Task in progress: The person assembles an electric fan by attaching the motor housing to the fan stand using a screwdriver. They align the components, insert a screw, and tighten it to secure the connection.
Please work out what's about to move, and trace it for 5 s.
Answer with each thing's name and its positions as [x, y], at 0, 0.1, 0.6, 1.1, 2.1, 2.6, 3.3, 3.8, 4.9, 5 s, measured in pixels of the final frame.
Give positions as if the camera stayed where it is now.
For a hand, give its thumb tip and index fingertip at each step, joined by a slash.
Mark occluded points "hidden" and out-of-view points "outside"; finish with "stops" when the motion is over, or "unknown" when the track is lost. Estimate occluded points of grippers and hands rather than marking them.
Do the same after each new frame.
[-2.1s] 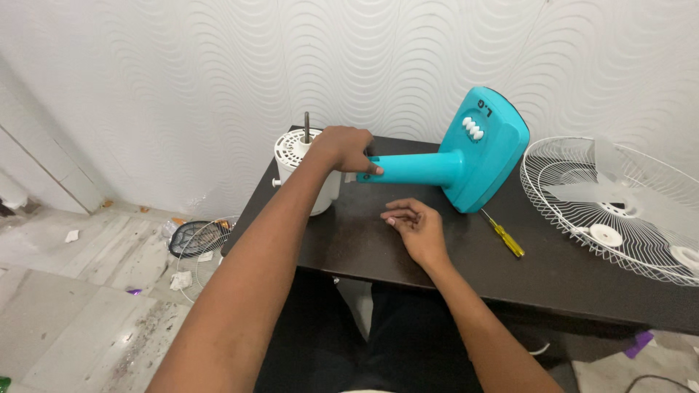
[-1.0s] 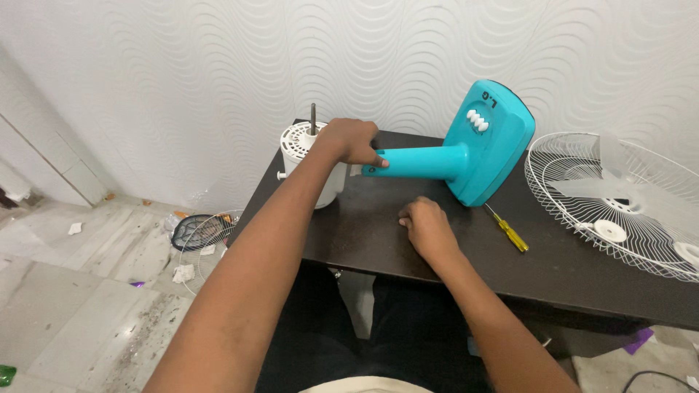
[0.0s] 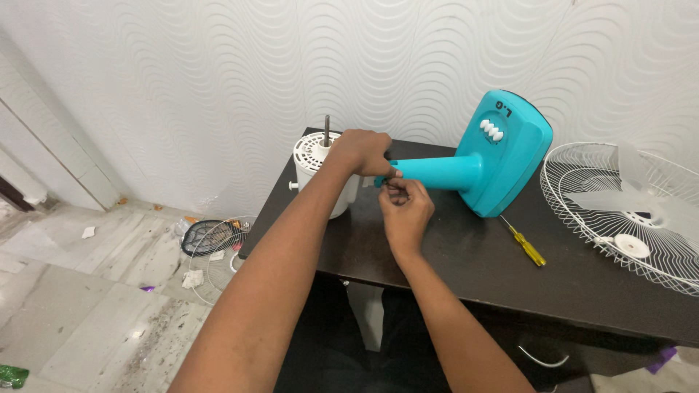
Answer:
right hand: [383, 186]/[390, 183] [383, 185]/[390, 182] [383, 187]/[390, 182] [383, 184]/[389, 186] [383, 186]/[390, 182] [381, 185]/[389, 182] [383, 187]/[387, 184] [382, 186]/[387, 182] [434, 225]/[437, 221] [430, 223]/[438, 212]

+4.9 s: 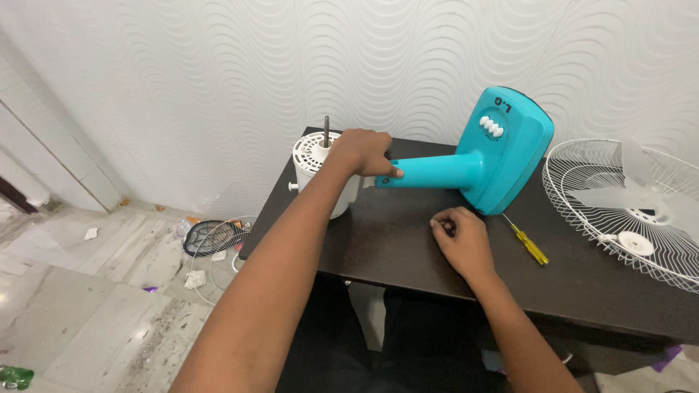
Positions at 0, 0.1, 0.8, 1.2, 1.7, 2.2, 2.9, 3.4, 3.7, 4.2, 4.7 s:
small metal nut: hidden hidden hidden hidden [386, 183] [386, 181] [354, 208] hidden hidden hidden [385, 181]
right hand: [434, 225]/[437, 221] [430, 223]/[438, 211] [429, 206]/[430, 198] [423, 223]/[421, 217] [387, 187]/[391, 184] [388, 185]/[391, 180] [371, 218]/[374, 206] [374, 215]/[365, 211] [369, 216]/[366, 211] [400, 181]/[402, 174] [387, 190]/[390, 184]

